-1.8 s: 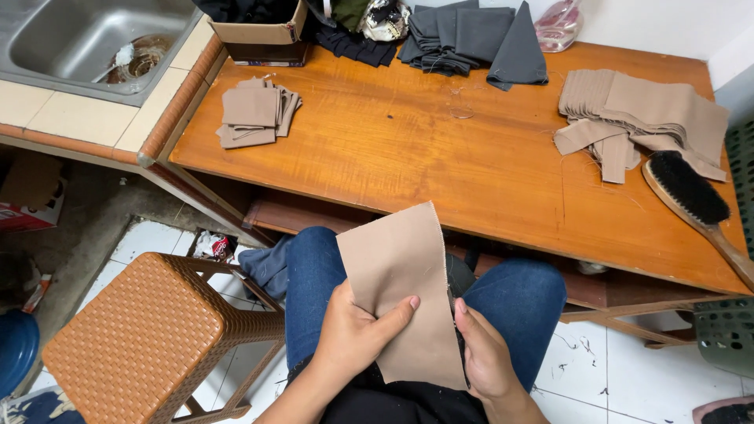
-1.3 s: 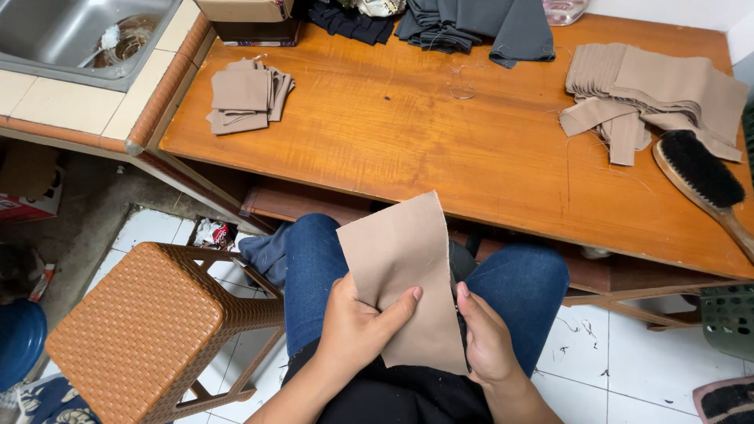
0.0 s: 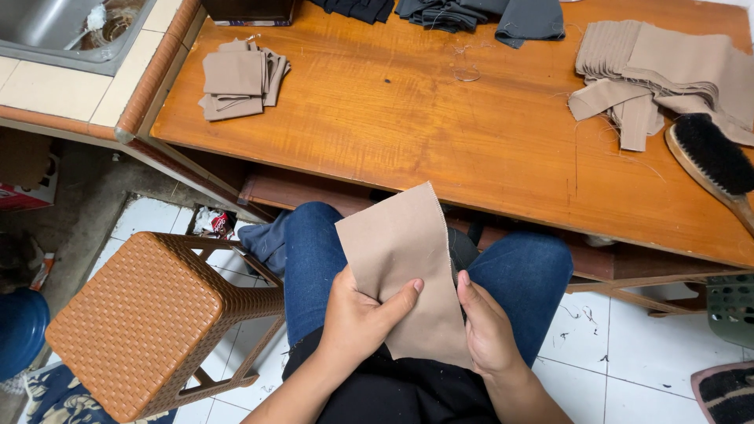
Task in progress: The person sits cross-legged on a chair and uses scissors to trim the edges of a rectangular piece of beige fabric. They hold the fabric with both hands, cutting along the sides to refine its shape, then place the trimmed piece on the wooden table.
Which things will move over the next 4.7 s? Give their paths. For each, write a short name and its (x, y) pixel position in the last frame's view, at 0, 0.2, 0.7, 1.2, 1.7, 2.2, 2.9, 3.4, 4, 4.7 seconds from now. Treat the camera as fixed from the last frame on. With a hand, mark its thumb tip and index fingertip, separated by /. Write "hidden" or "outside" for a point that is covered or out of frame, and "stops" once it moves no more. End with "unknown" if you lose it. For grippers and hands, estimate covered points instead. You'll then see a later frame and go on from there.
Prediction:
left hand: (417, 283)/(410, 261) (417, 282)/(413, 261) (418, 282)/(411, 262) (416, 282)/(411, 263) (419, 282)/(407, 255) (427, 289)/(417, 262) stops

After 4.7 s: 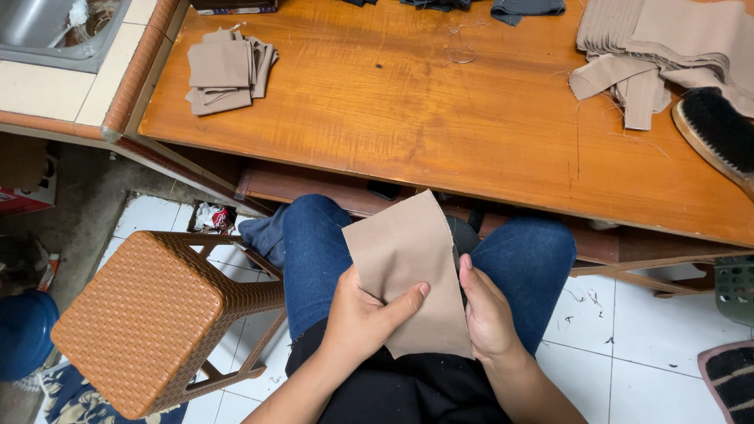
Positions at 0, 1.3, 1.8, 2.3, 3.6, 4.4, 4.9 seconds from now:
rectangular beige fabric piece: (409, 276) (409, 276) (416, 280) (416, 279) (420, 284) stops
small black scissors (thread snips): (459, 270) (460, 280) (465, 277) (464, 274) (469, 283) (468, 275) (467, 274)
left hand: (425, 285)/(417, 256) (422, 287)/(412, 250) (430, 293)/(419, 254) (431, 293)/(419, 252) (434, 300)/(410, 232) (437, 303)/(424, 261) (437, 302)/(425, 260)
right hand: (466, 257)/(421, 259) (464, 259)/(428, 260) (471, 254)/(429, 254) (472, 252)/(426, 252) (477, 250)/(436, 254) stops

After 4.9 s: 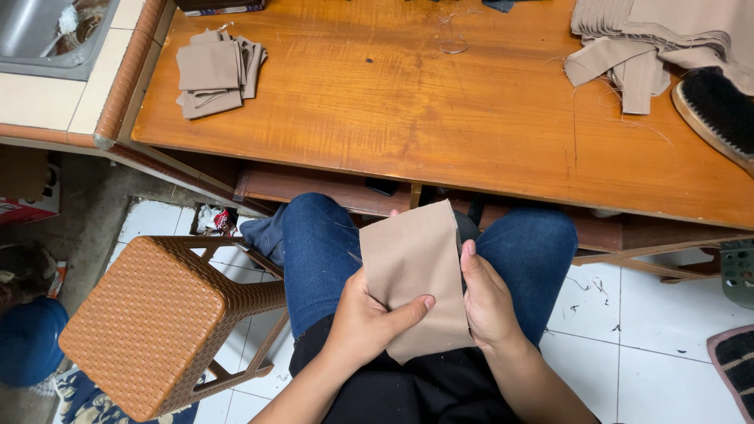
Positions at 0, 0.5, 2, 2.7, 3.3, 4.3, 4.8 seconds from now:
left hand: (430, 299)/(417, 257) (431, 300)/(420, 260) (432, 301)/(423, 259) (432, 306)/(422, 267) (433, 311)/(428, 272) (434, 316)/(428, 279) (435, 317)/(430, 277)

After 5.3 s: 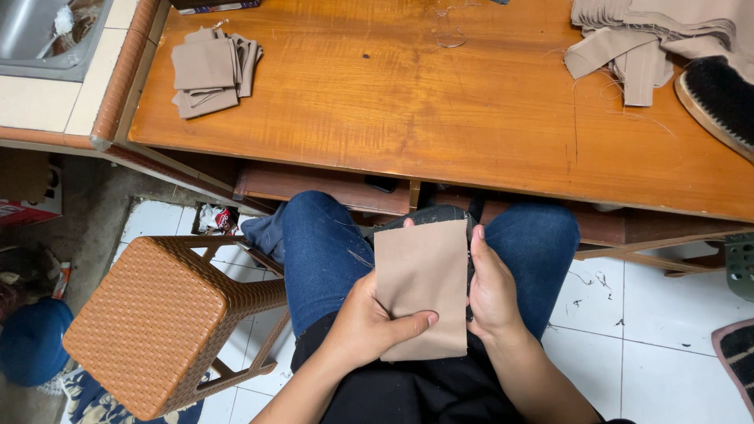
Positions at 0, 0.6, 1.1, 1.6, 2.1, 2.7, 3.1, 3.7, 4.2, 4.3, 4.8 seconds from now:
rectangular beige fabric piece: (422, 291) (423, 290) (422, 290) (421, 290) (420, 288) (420, 289) (420, 289) (374, 246) (290, 194) (298, 193) (353, 220)
small black scissors (thread snips): (470, 267) (471, 266) (469, 267) (469, 269) (468, 264) (467, 263) (466, 263) (447, 267) (442, 262) (443, 257) (467, 259)
left hand: (434, 316)/(428, 279) (434, 316)/(429, 278) (433, 317)/(427, 278) (433, 317)/(427, 278) (432, 317)/(427, 278) (433, 316)/(426, 278) (433, 317)/(428, 276) (353, 242)/(362, 220) (259, 196)/(278, 166) (261, 192)/(295, 165) (286, 187)/(355, 163)
right hand: (479, 229)/(435, 241) (480, 226)/(434, 224) (479, 227)/(432, 229) (476, 230)/(437, 248) (475, 228)/(428, 228) (475, 227)/(431, 227) (474, 227)/(427, 229) (415, 279)/(447, 270) (404, 283)/(440, 274) (408, 273)/(442, 268) (436, 261)/(461, 271)

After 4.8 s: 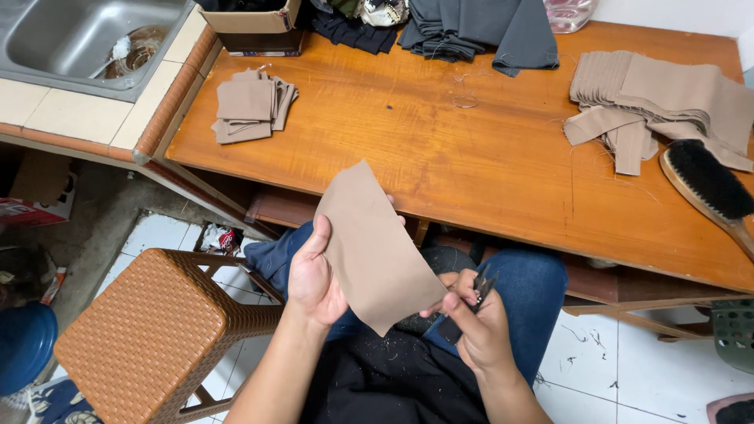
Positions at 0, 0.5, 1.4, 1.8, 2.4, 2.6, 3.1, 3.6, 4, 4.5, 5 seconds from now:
rectangular beige fabric piece: (375, 249) (432, 197) (436, 188) stops
small black scissors (thread snips): (475, 296) (487, 271) (457, 275) (455, 281) stops
left hand: (323, 213)/(383, 199) (413, 167)/(383, 125) (442, 224)/(430, 225) (456, 247)/(449, 254) (451, 251)/(441, 238) (451, 255)/(440, 244) (453, 256)/(444, 246) (455, 256)/(445, 248) (455, 256)/(446, 248) stops
right hand: (446, 295)/(468, 307) (454, 260)/(480, 277) (471, 255)/(452, 277) stops

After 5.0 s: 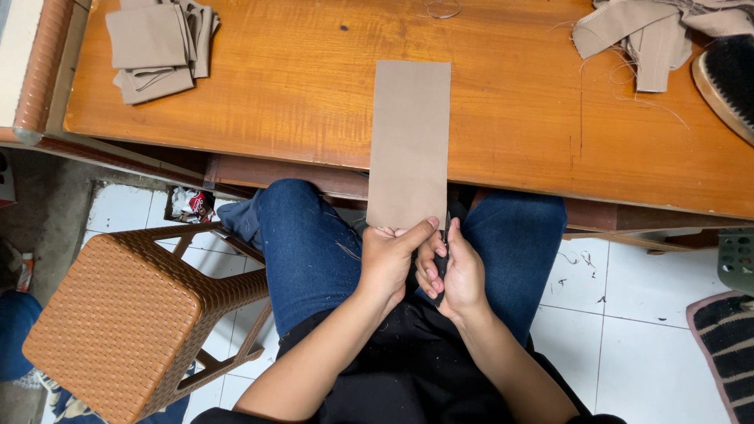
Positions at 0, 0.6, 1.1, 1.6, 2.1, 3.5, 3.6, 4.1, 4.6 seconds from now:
left hand: (442, 225)/(432, 219) (444, 225)/(435, 223) (445, 226)/(437, 226) (446, 227)/(440, 229) (449, 226)/(441, 231) (448, 227)/(443, 241) (449, 227)/(444, 235) (437, 228)/(434, 240) (436, 225)/(431, 242)

